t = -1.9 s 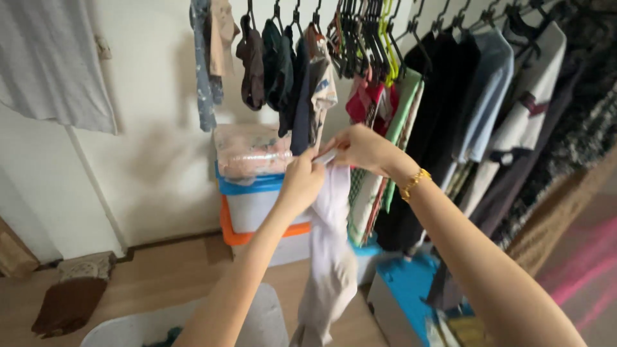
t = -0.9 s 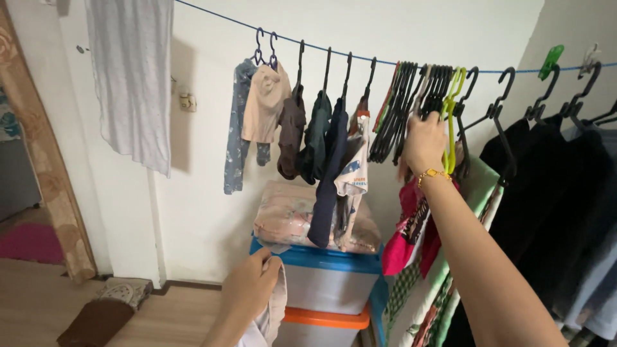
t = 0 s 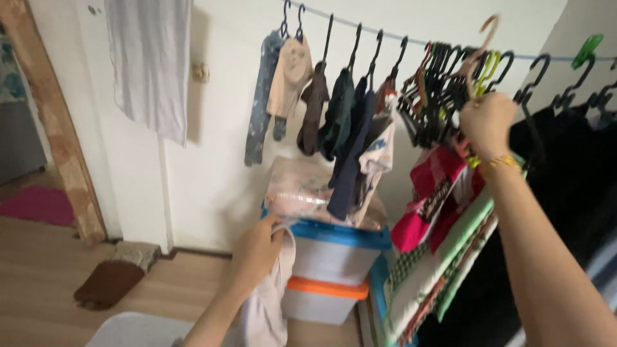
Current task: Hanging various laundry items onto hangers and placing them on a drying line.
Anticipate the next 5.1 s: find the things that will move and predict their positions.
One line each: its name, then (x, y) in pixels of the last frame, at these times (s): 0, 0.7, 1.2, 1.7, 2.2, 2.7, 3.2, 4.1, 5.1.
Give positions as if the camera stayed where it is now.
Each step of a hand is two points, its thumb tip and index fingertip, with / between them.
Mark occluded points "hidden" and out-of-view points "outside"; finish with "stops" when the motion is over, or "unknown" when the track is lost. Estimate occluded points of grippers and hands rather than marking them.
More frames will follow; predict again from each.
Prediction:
pale lavender leggings: (268, 299) (235, 338) outside outside outside outside outside outside outside
peach plastic hanger: (469, 82) outside outside outside (402, 315) (343, 240) (337, 245) (188, 270) (309, 277)
left hand: (281, 226)/(278, 224) (281, 218)/(281, 218) (319, 252)/(318, 254) (354, 241)/(353, 230) (301, 213)/(303, 213) (229, 176)/(234, 184) (225, 181)/(229, 190) (137, 220)/(143, 220) (229, 224)/(237, 227)
right hand: (476, 103)/(477, 108) outside outside outside outside outside outside outside outside

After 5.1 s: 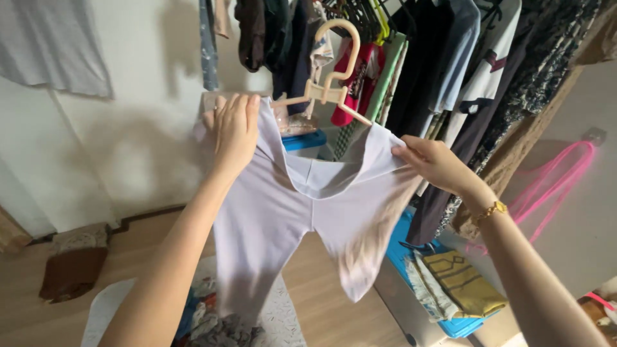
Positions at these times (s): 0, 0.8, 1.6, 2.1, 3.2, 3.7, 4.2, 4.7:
pale lavender leggings: (304, 207) (430, 143) (433, 130) (386, 104) (379, 106) stops
peach plastic hanger: (323, 111) (457, 52) (457, 39) (439, 3) outside (391, 19) stops
left hand: (256, 99)/(255, 107) (398, 44)/(399, 37) (368, 33)/(367, 36) (361, 27)/(360, 27) (312, 125)/(305, 115) (287, 164)/(280, 153) (210, 206)/(195, 176) (185, 266)/(171, 248)
right hand: (400, 151)/(400, 150) (497, 127)/(499, 128) (468, 118)/(476, 127) (409, 76)/(409, 87) (396, 32)/(397, 35) (379, 90)/(390, 93) (280, 155)/(286, 138) (231, 247)/(236, 234)

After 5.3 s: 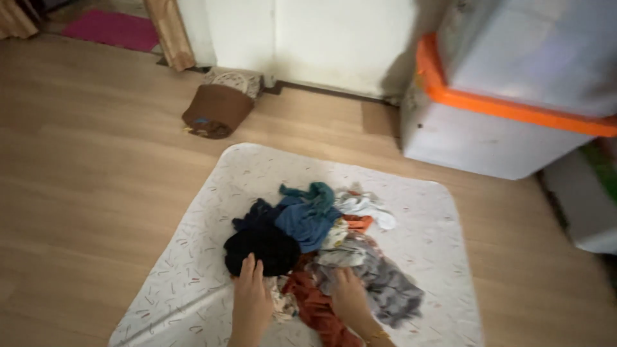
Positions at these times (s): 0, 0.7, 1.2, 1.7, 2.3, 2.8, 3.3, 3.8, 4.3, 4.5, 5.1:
black top: (262, 251) (256, 247) (329, 160) hidden hidden hidden hidden hidden hidden hidden hidden
left hand: (269, 280)/(261, 260) (250, 294)/(246, 280) (313, 291)/(311, 288) (368, 238)/(362, 233) outside unknown
right hand: (333, 287)/(336, 269) (289, 235)/(291, 234) (380, 83)/(370, 85) unknown

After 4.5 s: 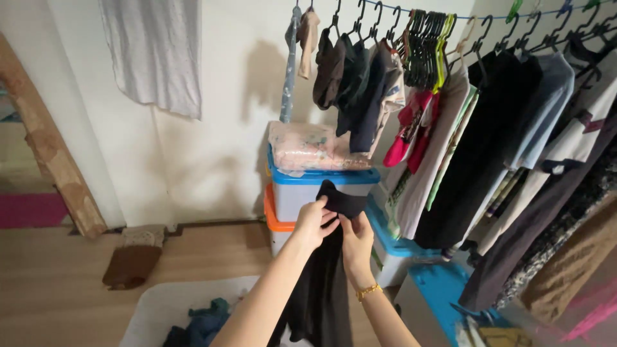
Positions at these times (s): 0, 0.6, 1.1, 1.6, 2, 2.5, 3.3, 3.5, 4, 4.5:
black top: (323, 275) (320, 235) (324, 199) (338, 177) (338, 178) (331, 183) (331, 208) (321, 224) (319, 248) (348, 241)
black plastic hanger: hidden hidden hidden (458, 35) (449, 50) (447, 39) (401, 199) (388, 243) (362, 186) (377, 171)
left hand: (321, 192)/(325, 201) (334, 150)/(332, 145) (332, 113)/(328, 114) (341, 119)/(338, 124) (339, 119)/(337, 124) (334, 124)/(330, 127) (334, 127)/(335, 134) (338, 139)/(340, 143) (330, 183)/(329, 193) (339, 196)/(344, 199)
right hand: (343, 217)/(347, 216) (392, 213)/(386, 212) (444, 92)/(444, 88) (450, 46)/(448, 45) (431, 74)/(441, 68) (449, 52)/(456, 55) unknown

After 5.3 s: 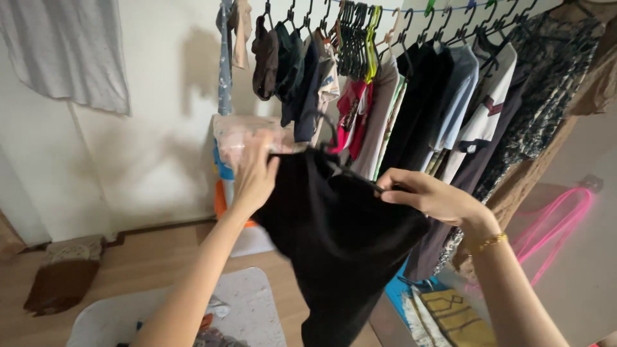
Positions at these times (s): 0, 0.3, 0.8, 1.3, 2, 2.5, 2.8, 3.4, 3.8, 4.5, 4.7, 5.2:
black top: (337, 231) (319, 247) (335, 236) (431, 201) (469, 148) (444, 121) (427, 117) (427, 122) (425, 133) (418, 135) stops
black plastic hanger: (333, 169) (335, 153) (359, 132) (450, 109) (486, 94) (463, 52) (447, 32) (450, 38) (441, 39) stops
left hand: (272, 157)/(263, 140) (282, 163)/(278, 153) (302, 148)/(297, 143) (344, 115)/(338, 110) (409, 109)/(416, 102) (389, 98)/(388, 93) (381, 94)/(379, 87) (392, 107)/(395, 97) (375, 148)/(376, 146) (349, 182)/(345, 168) (304, 199)/(297, 180) (169, 271)/(158, 252)
right hand: (383, 194)/(380, 193) (418, 167)/(403, 166) (434, 168)/(438, 160) (525, 143)/(531, 136) (524, 136)/(528, 135) (476, 88)/(480, 92) (456, 56)/(457, 63) (444, 62)/(449, 58) (418, 106)/(430, 94) (374, 199)/(375, 199) (333, 210)/(329, 199) (201, 272)/(205, 244)

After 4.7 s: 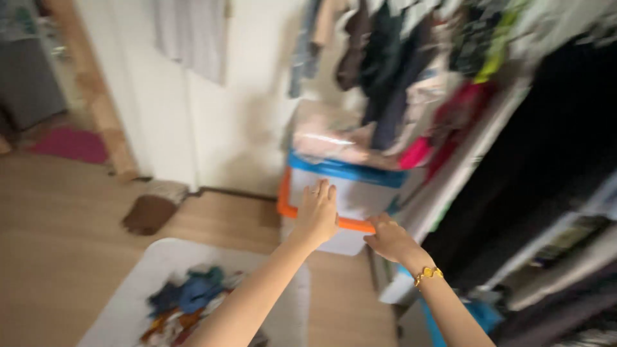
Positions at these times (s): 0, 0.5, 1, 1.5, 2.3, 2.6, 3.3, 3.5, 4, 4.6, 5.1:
white patterned baby pants: hidden (207, 304) (207, 304) (207, 304) (213, 305) (198, 282) (143, 202) (145, 197) (179, 296) (391, 331) (580, 346)
left hand: (333, 214)/(330, 190) (186, 240)/(182, 218) (183, 318)/(181, 306) (190, 342)/(189, 331) (191, 335)/(191, 333) (193, 303)/(195, 297) (209, 178)/(220, 163) (224, 179)/(233, 155) (232, 177)/(254, 187) (381, 241)/(385, 255) (447, 231)/(461, 204)
right hand: (366, 240)/(367, 224) (212, 253)/(223, 226) (229, 329)/(233, 317) (229, 329)/(228, 311) (237, 309)/(239, 304) (235, 271)/(234, 272) (191, 200)/(204, 182) (225, 182)/(242, 163) (371, 262)/(325, 226) (505, 264)/(487, 236) outside

